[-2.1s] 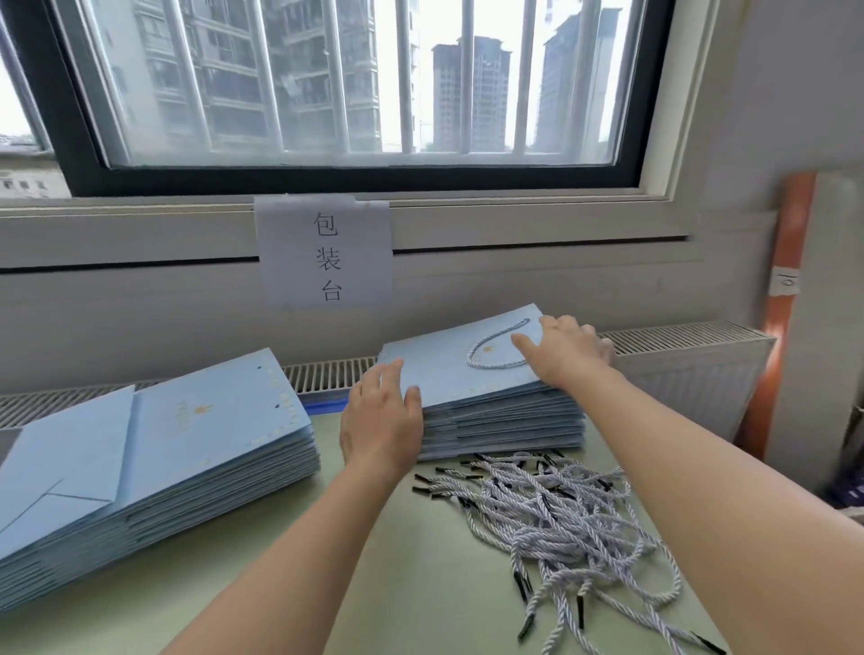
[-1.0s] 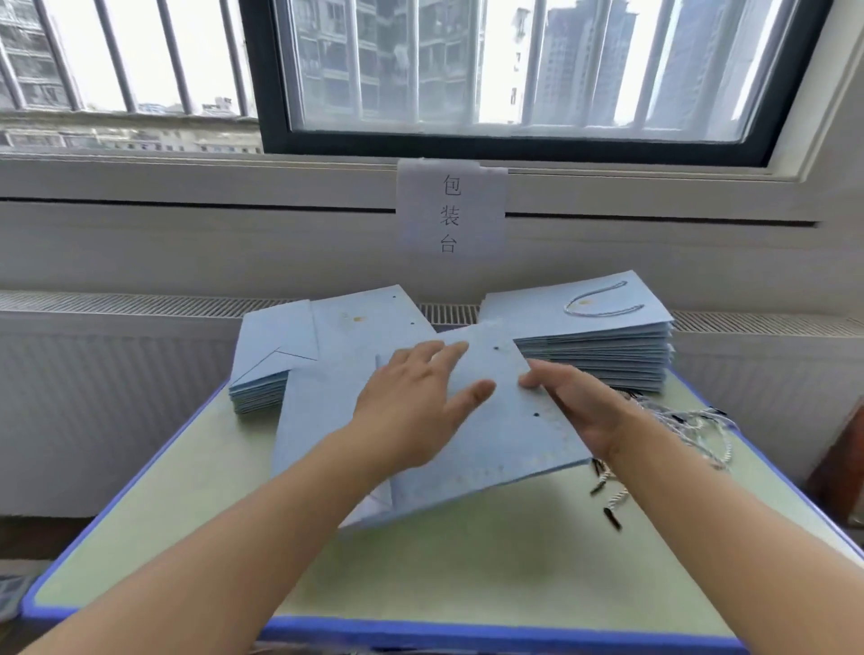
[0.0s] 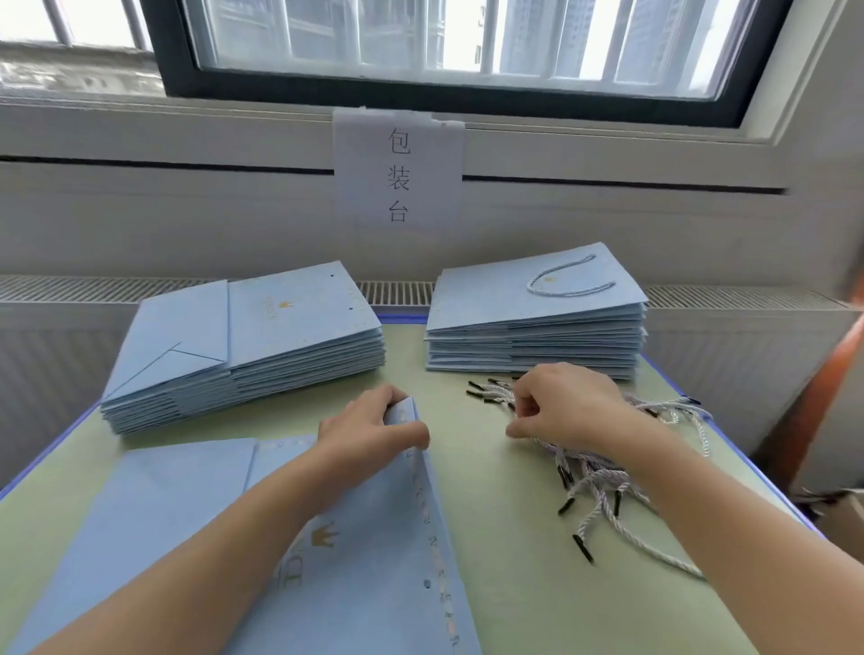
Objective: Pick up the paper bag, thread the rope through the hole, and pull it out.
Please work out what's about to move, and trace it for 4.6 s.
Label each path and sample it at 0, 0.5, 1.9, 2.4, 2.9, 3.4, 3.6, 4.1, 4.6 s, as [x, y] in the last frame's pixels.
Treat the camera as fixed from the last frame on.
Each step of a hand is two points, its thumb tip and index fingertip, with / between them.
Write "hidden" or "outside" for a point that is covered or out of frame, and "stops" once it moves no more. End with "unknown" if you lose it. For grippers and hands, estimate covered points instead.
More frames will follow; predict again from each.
white rope with black tips: [594, 466] [581, 413] [443, 437] [548, 475] [551, 464] [544, 466] [539, 467] [533, 470] [526, 462]
left hand: [427, 435]/[420, 418] [425, 435]/[426, 411] [387, 434]/[421, 395] [385, 435]/[423, 392] [383, 438]/[420, 389] [377, 441]/[423, 389] [379, 437]/[422, 391] [377, 426]/[417, 389] [384, 426]/[417, 397]
right hand: [498, 419]/[521, 417] [525, 331]/[528, 334] [412, 443]/[407, 455] [416, 450]/[400, 452] [409, 445]/[392, 454] [396, 446]/[390, 457] [392, 444]/[387, 455] [385, 456]/[387, 440] [383, 441]/[376, 437]

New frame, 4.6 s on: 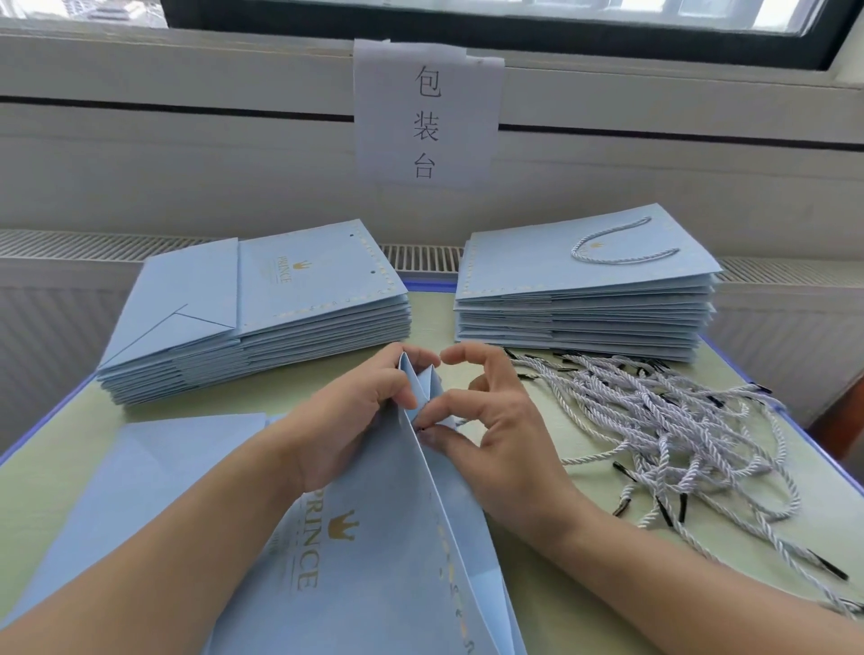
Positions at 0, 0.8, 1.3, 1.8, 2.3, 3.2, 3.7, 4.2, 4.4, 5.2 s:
light blue paper bag: [267, 540] [267, 540] [268, 539] [257, 528] [258, 525] [263, 526] [257, 526] [257, 532] [255, 532] [107, 436]
white rope with black tips: [583, 459] [592, 368] [608, 317] [497, 433] [515, 455] [544, 471] [491, 482] [545, 438] [534, 427] [446, 490]
left hand: [414, 410]/[451, 376] [414, 411]/[453, 379] [415, 410]/[454, 377] [381, 395]/[424, 351] [379, 395]/[422, 351] [395, 408]/[431, 364] [396, 393]/[428, 358] [403, 402]/[432, 365] [441, 378]/[442, 357] [585, 258]/[637, 126]
right hand: [412, 425]/[404, 422] [611, 362]/[578, 359] [750, 234]/[726, 214] [478, 474]/[442, 493] [445, 539]/[459, 563] [422, 538]/[427, 543] [446, 502]/[448, 514] [523, 411]/[553, 450] [493, 419]/[465, 402] [524, 240]/[529, 307]

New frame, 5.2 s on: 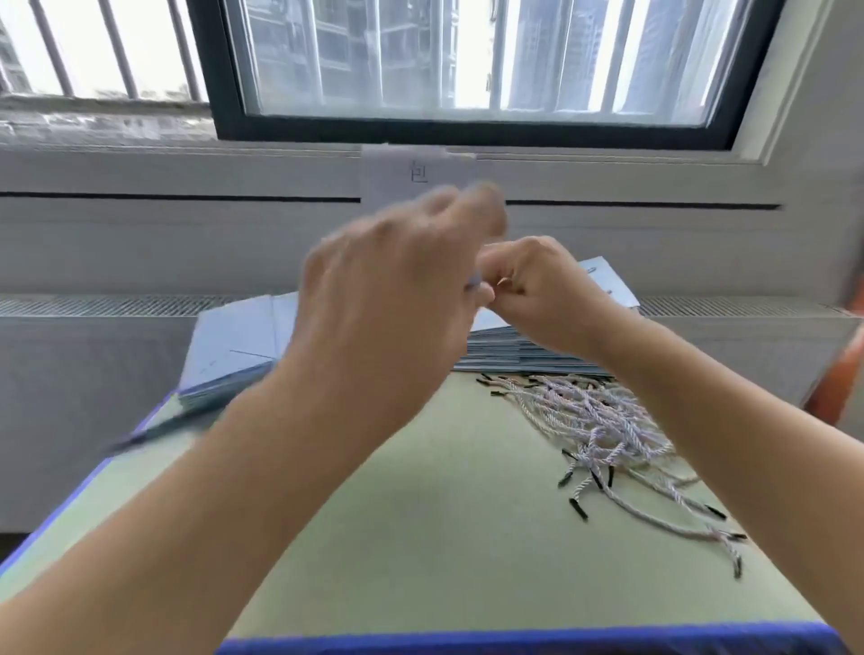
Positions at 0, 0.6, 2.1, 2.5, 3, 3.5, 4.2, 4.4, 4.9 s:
light blue paper bag: [250, 392] [364, 494] [321, 488] [324, 488] [322, 492] stops
white rope with black tips: [423, 444] [373, 471] stops
white rope with black tips: hidden hidden [543, 379] [515, 391] [512, 390] [507, 385] [504, 378] [517, 375] [533, 344]
left hand: [485, 296]/[493, 240] [432, 387]/[434, 374] [447, 400]/[439, 392] [437, 402]/[435, 388] [417, 406]/[428, 392] [416, 403]/[430, 395] [419, 402]/[420, 397] stops
right hand: [468, 288]/[471, 326] [474, 444]/[475, 377] [458, 381]/[460, 385] [433, 411]/[426, 416] [420, 414]/[414, 426] [427, 416]/[428, 406] [421, 409]/[420, 403] [444, 415]/[441, 382] [554, 307]/[534, 317]

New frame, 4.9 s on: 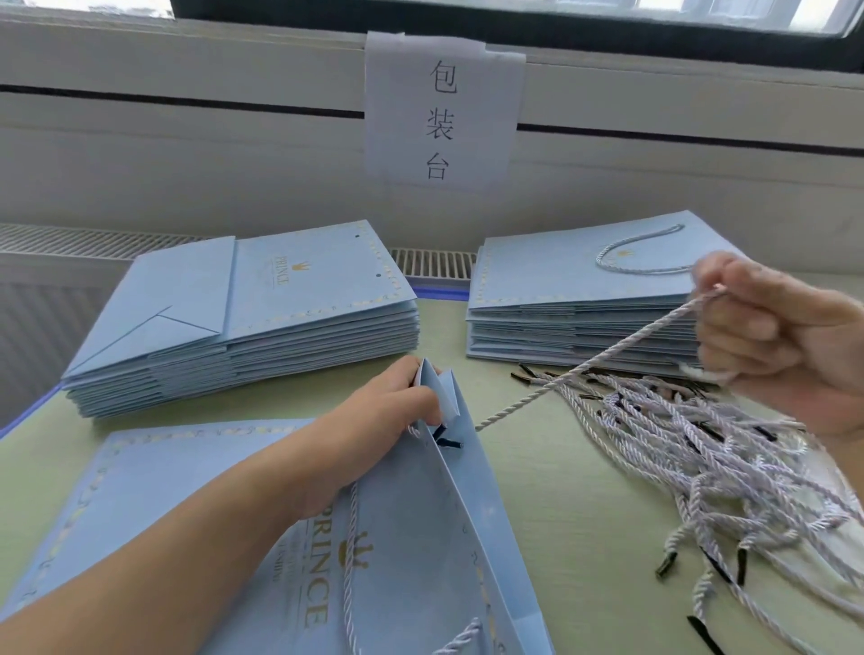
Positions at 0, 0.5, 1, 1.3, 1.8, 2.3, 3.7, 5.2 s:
light blue paper bag: [270, 556] [270, 561] [264, 548] [263, 546] [264, 545] [263, 555] [260, 548] [467, 561]
white rope with black tips: [628, 340] [595, 402] [524, 476] [546, 488] [538, 490] [554, 486] [562, 402] hidden
left hand: [436, 415]/[433, 404] [425, 418]/[420, 401] [404, 402]/[413, 391] [404, 403]/[411, 392] [406, 401]/[409, 390] [417, 408]/[418, 391] [417, 396]/[416, 376] [344, 360]/[327, 375]
right hand: [674, 283]/[637, 296] [717, 299]/[663, 298] [501, 567]/[481, 576] [475, 571]/[474, 595] [499, 557]/[480, 504] [459, 586]/[430, 577] [560, 339]/[488, 342] [533, 424]/[543, 367]

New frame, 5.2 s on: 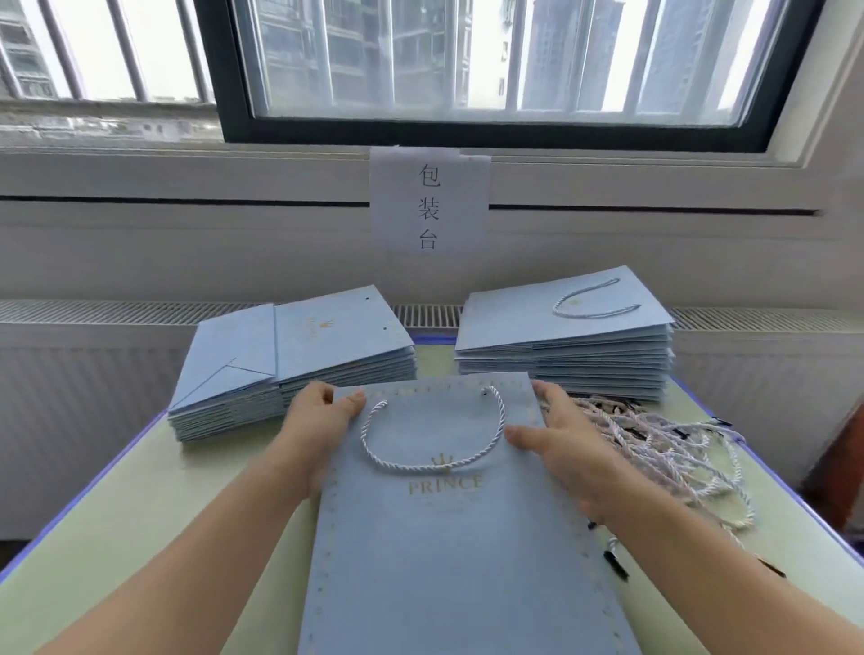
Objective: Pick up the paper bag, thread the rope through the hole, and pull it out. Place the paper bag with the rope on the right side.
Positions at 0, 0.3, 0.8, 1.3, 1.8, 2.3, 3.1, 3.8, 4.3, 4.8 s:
light blue paper bag: [456, 533] [463, 529] [436, 530] [444, 534] [461, 531] [483, 502] [533, 235] [554, 301] stops
light blue paper bag: [290, 342] [290, 342] [290, 342] [290, 342] [290, 342] [290, 342] [290, 342] [290, 342] [295, 338] [320, 374]
left hand: [362, 391]/[350, 402] [416, 424]/[393, 381] [426, 444]/[400, 403] [432, 476]/[416, 430] [467, 478]/[432, 423] [511, 479]/[478, 378] [463, 267]/[451, 257] [487, 315]/[470, 317] [402, 361]/[364, 310] [349, 433]/[380, 404]
right hand: [500, 430]/[507, 389] [477, 409]/[487, 362] [439, 432]/[456, 396] [451, 465]/[473, 420] [479, 413]/[484, 390] [523, 353]/[553, 358] [648, 235]/[649, 257] [647, 288]/[637, 286] [554, 298]/[563, 297] [467, 326]/[447, 373]

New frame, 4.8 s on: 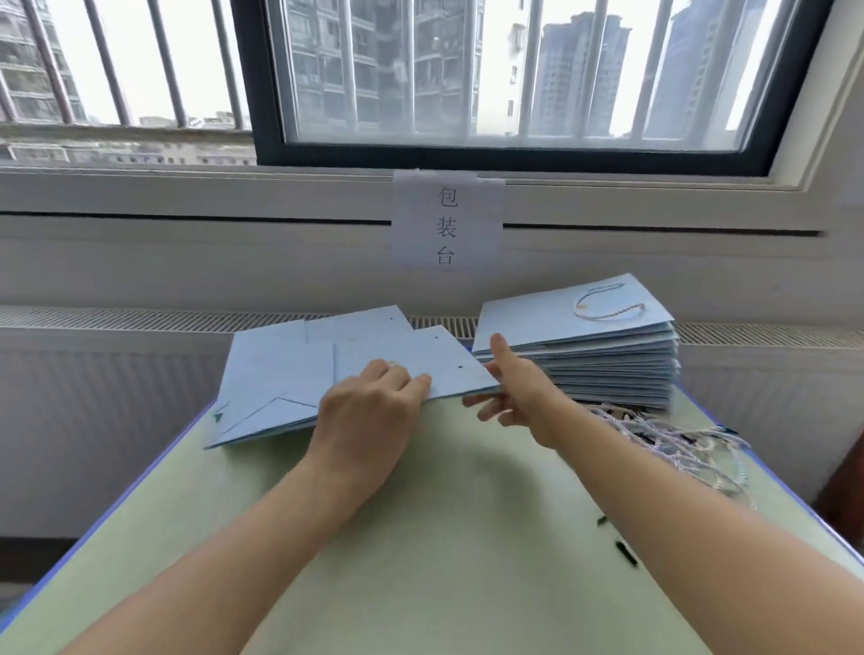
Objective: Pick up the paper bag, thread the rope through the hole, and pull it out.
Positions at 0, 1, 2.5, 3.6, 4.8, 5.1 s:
light blue paper bag: [351, 378] [347, 547] [350, 550] [350, 551] [333, 547] [334, 547]
white rope with black tips: hidden [582, 470] [592, 475] [589, 488] [572, 386] [565, 406]
left hand: [378, 432]/[407, 406] [508, 461]/[478, 445] [457, 461]/[475, 434] [453, 445]/[474, 434] [428, 428]/[442, 416] [425, 432]/[442, 417]
right hand: [486, 337]/[467, 379] [539, 403]/[538, 414] [472, 468]/[469, 476] [452, 461]/[449, 464] [671, 328]/[658, 328] [628, 338]/[614, 331]

